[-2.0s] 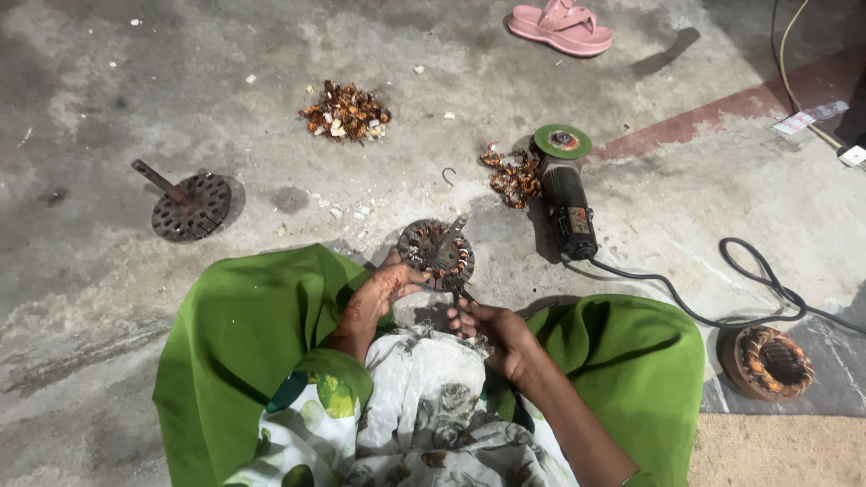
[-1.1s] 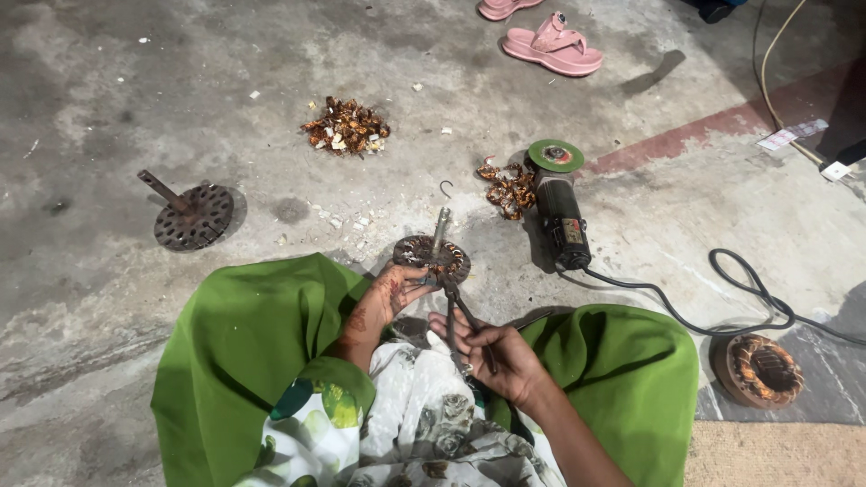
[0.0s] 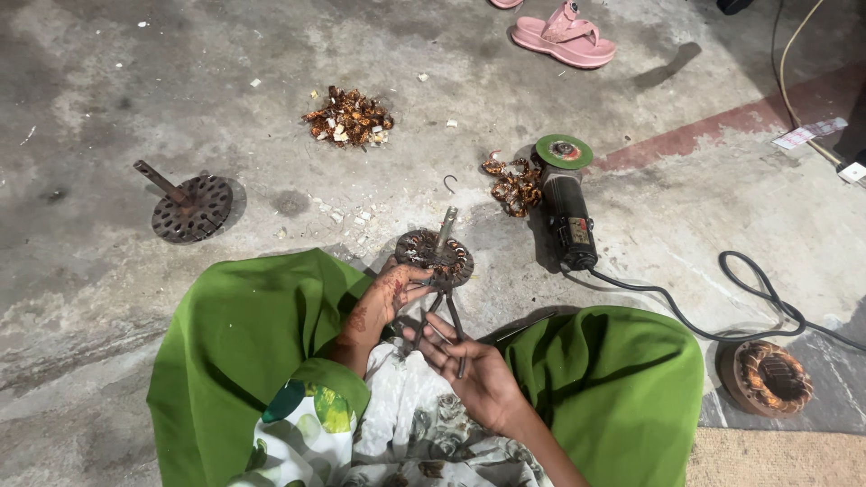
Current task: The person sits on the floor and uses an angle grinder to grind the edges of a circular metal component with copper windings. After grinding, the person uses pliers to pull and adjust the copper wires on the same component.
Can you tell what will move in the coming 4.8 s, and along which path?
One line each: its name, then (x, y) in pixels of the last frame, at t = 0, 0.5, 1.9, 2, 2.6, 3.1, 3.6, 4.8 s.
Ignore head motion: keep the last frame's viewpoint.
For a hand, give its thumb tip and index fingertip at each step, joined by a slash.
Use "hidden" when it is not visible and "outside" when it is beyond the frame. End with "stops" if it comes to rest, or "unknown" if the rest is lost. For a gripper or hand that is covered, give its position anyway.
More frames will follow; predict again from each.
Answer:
dark metal pliers: (444, 308) (446, 306) (447, 302) (446, 301) (443, 302) (495, 288) (483, 293) (503, 280)
left hand: (430, 272)/(423, 257) (429, 274)/(415, 255) (433, 271)/(417, 254) (431, 275)/(416, 257) (427, 277)/(419, 257) (429, 272)/(426, 247) (420, 284)/(408, 249) (422, 284)/(405, 248)
right hand: (451, 351)/(430, 319) (470, 342)/(430, 306) (473, 314)/(441, 296) (473, 313)/(443, 300) (452, 315)/(439, 312) (485, 317)/(484, 295) (499, 321)/(491, 312) (511, 295)/(501, 287)

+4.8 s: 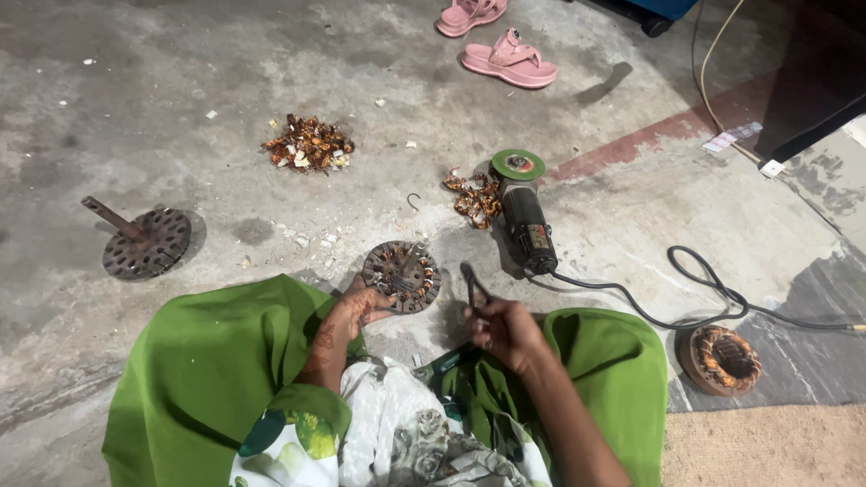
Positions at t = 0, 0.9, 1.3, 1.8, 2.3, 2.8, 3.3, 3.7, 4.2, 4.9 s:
dark metal pliers: (475, 291) (450, 310) (451, 313) (446, 313) (444, 325) (434, 330) stops
left hand: (396, 303)/(376, 269) (400, 298)/(374, 267) (407, 277)/(393, 269) (397, 266)/(386, 258) (397, 266)/(395, 263) (400, 271)/(388, 267) (398, 276)/(376, 270) (397, 275)/(393, 269) (397, 274)/(392, 266) (398, 277)/(377, 262)
right hand: (484, 305)/(473, 298) (446, 328)/(456, 334) (439, 332)/(456, 329) (437, 337)/(451, 338) (452, 327)/(448, 332) (453, 337)/(441, 345) (454, 341)/(432, 337) (452, 354)/(428, 345) (457, 355)/(422, 345) (462, 320)/(453, 318)

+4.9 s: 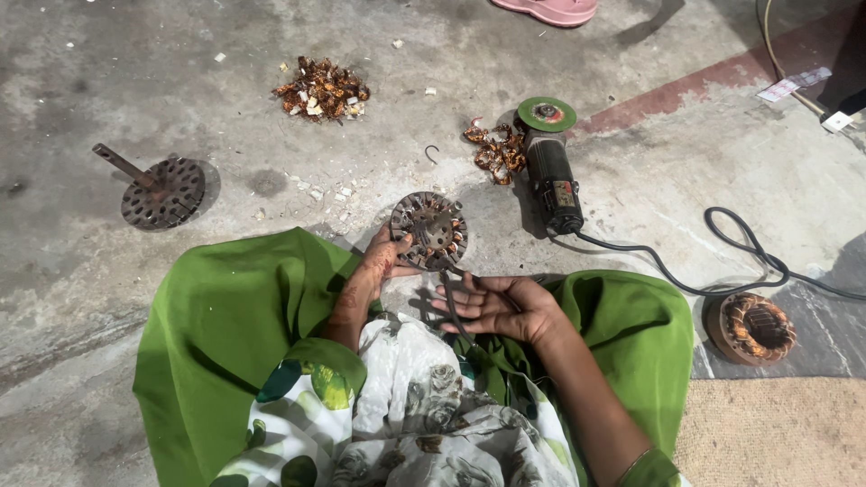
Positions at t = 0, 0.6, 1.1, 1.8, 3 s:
left hand: (414, 234)/(393, 219) (415, 231)/(416, 222) (414, 230)/(409, 219) (421, 233)/(400, 218) (421, 232)/(412, 217)
right hand: (478, 279)/(468, 277) (473, 285)/(468, 284) (473, 305)/(454, 296) (483, 269)/(456, 275) (449, 299)/(444, 305)

